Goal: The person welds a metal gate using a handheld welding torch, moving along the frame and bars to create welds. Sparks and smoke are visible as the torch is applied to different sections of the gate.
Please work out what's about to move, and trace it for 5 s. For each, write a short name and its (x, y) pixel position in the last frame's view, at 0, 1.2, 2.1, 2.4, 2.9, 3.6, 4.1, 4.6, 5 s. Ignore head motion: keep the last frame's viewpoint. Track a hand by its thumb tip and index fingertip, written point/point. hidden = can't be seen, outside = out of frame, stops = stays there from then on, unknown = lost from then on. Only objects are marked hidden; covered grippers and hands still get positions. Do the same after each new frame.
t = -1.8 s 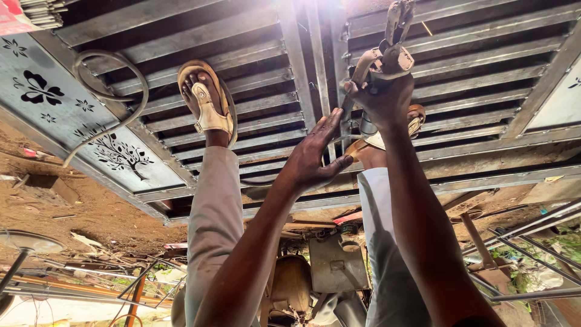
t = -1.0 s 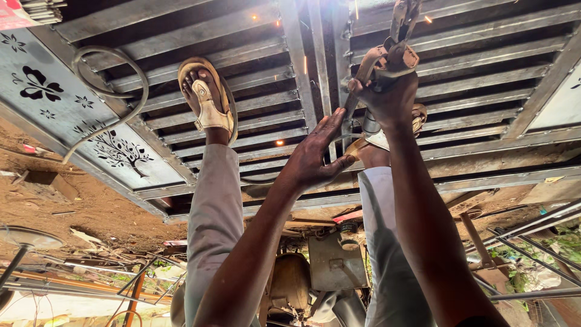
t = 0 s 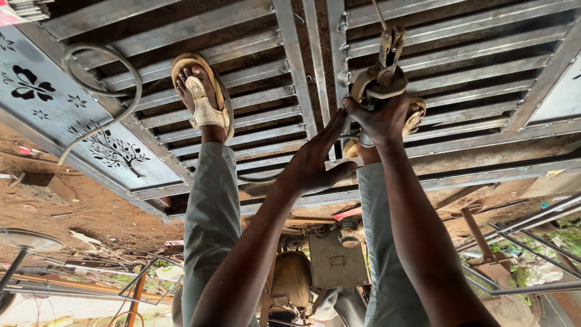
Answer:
left hand: (356, 169)/(343, 112) (355, 167)/(343, 109) (355, 165)/(346, 109) (355, 165)/(345, 109) (357, 166)/(346, 110) (353, 167)/(344, 111) (353, 168)/(344, 112) (354, 168)/(342, 112) (356, 156)/(332, 102)
right hand: (346, 99)/(377, 74) (345, 96)/(371, 68) (346, 95)/(367, 70) (346, 94)/(371, 67) (345, 94)/(367, 68) (345, 99)/(377, 65) (343, 95)/(370, 67) (344, 97)/(367, 68) (363, 85)/(385, 65)

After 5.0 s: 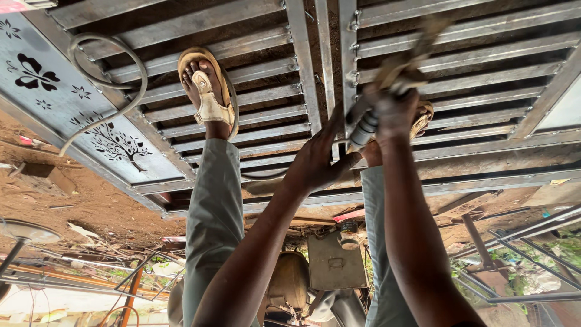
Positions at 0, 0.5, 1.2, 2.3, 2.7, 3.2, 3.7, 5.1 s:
welding torch (electrode holder with cable): (398, 80) (364, 92) (371, 83) (373, 82) (376, 78) (377, 78) (379, 81) (375, 92)
left hand: (361, 157)/(339, 103) (355, 161)/(333, 108) (356, 162)/(336, 113) (358, 164)/(341, 115) (357, 162)/(340, 114) (358, 163)/(341, 114) (357, 163)/(344, 114) (357, 168)/(342, 118)
right hand: (370, 86)/(393, 67) (338, 102)/(365, 76) (342, 98)/(359, 77) (343, 97)/(363, 75) (347, 84)/(363, 75) (346, 94)/(365, 73) (353, 94)/(375, 59) (344, 107)/(363, 85)

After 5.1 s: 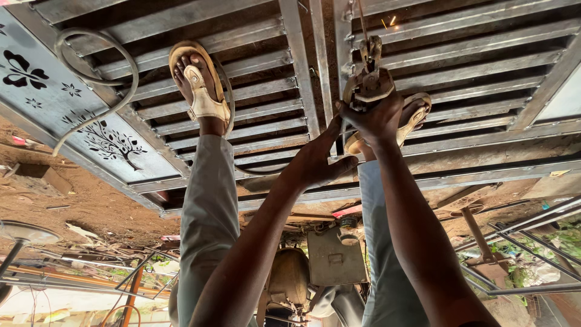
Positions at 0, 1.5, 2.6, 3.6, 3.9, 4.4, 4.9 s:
left hand: (354, 163)/(339, 113) (356, 165)/(342, 115) (355, 166)/(341, 119) (358, 164)/(342, 125) (357, 164)/(344, 129) (358, 165)/(343, 125) (357, 165)/(347, 125)

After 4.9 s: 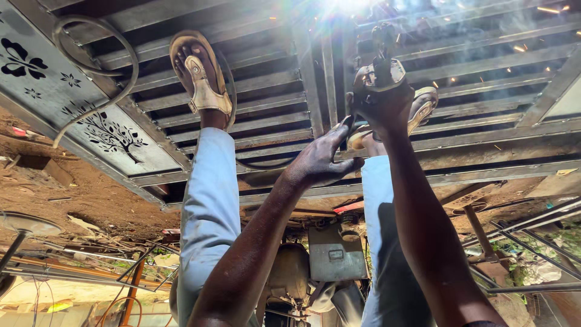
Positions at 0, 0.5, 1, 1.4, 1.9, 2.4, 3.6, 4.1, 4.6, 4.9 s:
right hand: (348, 96)/(364, 75) (349, 96)/(366, 73) (350, 99)/(372, 74) (349, 97)/(365, 76) (358, 82)/(379, 64) (348, 92)/(369, 67) (348, 91)/(375, 64) (350, 91)/(376, 62) (348, 91)/(369, 66) (374, 69)/(383, 62)

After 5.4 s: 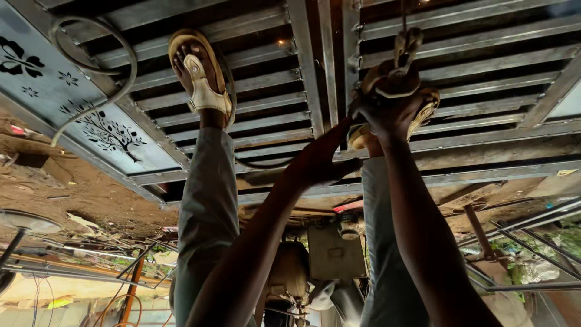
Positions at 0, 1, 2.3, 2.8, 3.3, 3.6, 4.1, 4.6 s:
welding torch (electrode holder with cable): (395, 82) (402, 121) outside outside outside outside outside outside
left hand: (360, 164)/(348, 114) (364, 161)/(362, 151) (521, 20)/(496, 2) (505, 8)/outside outside outside outside outside
right hand: (357, 92)/(388, 65) (364, 145)/(398, 121) outside outside outside outside outside outside

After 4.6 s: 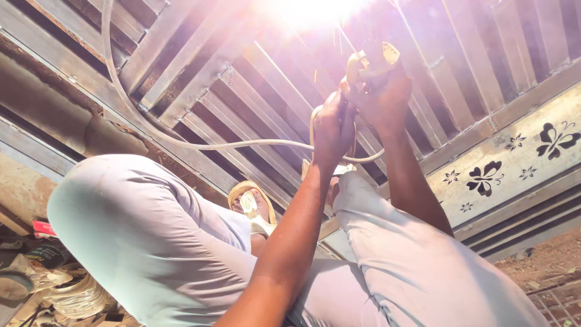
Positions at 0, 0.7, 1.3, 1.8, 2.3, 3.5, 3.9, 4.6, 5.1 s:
welding torch (electrode holder with cable): (375, 64) (375, 58) (378, 52) (372, 51) (372, 48) (371, 71) (371, 70) stops
left hand: (351, 102)/(352, 93) (353, 96)/(353, 87) (351, 101)/(353, 93) (351, 95)/(350, 76) (349, 101)/(348, 80) (357, 109)/(353, 97) (357, 108)/(352, 90) (357, 106)/(352, 88) (357, 105)/(348, 86)
right hand: (341, 83)/(362, 69) (344, 76)/(368, 51) (364, 76)/(387, 53) (358, 76)/(381, 51) (359, 73)/(383, 47) (345, 96)/(364, 67) (346, 95)/(362, 68) (346, 92)/(367, 61) (351, 93)/(369, 66)

